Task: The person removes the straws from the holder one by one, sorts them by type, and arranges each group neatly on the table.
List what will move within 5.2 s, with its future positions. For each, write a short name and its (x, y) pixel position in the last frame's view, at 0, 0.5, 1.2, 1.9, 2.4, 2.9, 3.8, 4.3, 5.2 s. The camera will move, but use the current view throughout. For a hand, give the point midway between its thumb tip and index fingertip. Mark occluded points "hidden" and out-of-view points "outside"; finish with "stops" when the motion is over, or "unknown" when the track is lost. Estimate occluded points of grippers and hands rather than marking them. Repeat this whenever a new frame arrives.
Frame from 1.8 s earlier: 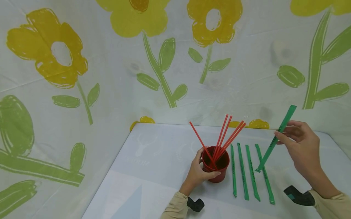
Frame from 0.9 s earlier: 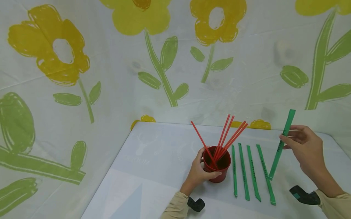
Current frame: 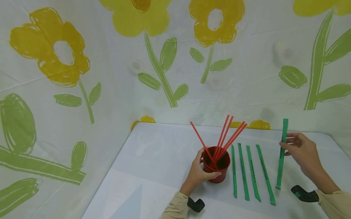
green wrapped straw: (282, 154) (280, 162) (278, 167) (274, 172) (276, 173) (278, 175) stops
right hand: (283, 139) (279, 146) (276, 152) (271, 157) (274, 159) (275, 159) (259, 147) (251, 141) (232, 140)

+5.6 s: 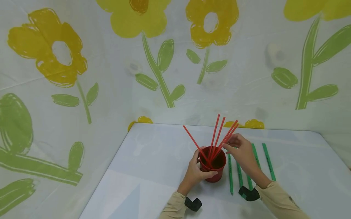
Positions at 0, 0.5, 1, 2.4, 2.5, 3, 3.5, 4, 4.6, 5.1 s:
red plastic straw: (223, 142) (223, 142) (229, 135) (258, 121) (259, 121) (269, 127) (276, 136) (279, 142) (283, 151) (284, 159)
right hand: (224, 142) (221, 142) (231, 133) (261, 115) (263, 115) (272, 119) (276, 125) (280, 129) (282, 136) (281, 142)

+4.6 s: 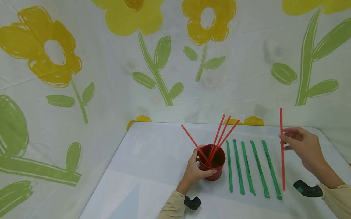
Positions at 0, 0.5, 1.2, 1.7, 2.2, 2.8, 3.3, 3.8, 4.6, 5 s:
red plastic straw: (282, 148) (282, 156) (283, 164) (283, 167) (284, 169) (284, 171) stops
right hand: (281, 133) (281, 139) (280, 148) (281, 152) (281, 154) (282, 157) (287, 155) (274, 146) (252, 141) (242, 142)

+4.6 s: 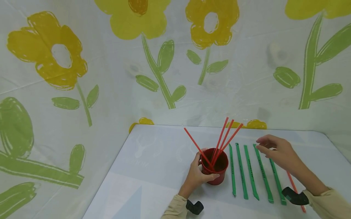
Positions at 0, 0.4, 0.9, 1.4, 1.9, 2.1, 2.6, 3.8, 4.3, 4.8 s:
red plastic straw: (199, 148) (199, 148) (199, 148) (199, 148) (199, 148) (199, 148) (199, 150) (215, 145) (229, 136) (245, 128)
right hand: (256, 145) (246, 145) (230, 146) (213, 146) (199, 147) (197, 148) (197, 150) (214, 144) (228, 134) (246, 126)

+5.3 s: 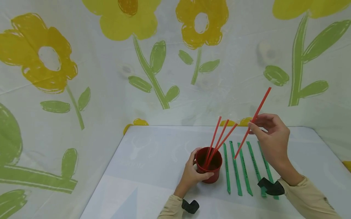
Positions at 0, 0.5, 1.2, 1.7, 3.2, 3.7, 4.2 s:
red plastic straw: (253, 123) (265, 131) (280, 140) (286, 146) (291, 164) (291, 169) (290, 170)
right hand: (253, 121) (267, 126) (279, 130) (283, 135) (287, 153) (287, 158) (288, 158)

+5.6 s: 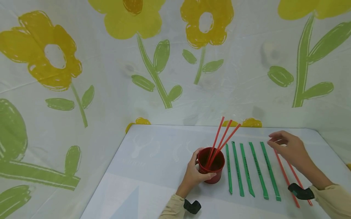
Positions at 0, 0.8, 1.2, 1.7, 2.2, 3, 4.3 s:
red plastic straw: (224, 145) (224, 145) (224, 145) (224, 145) (223, 145) (232, 137) (254, 125)
right hand: (269, 140) (245, 137) (235, 137) (227, 139) (226, 140) (235, 130) (260, 118)

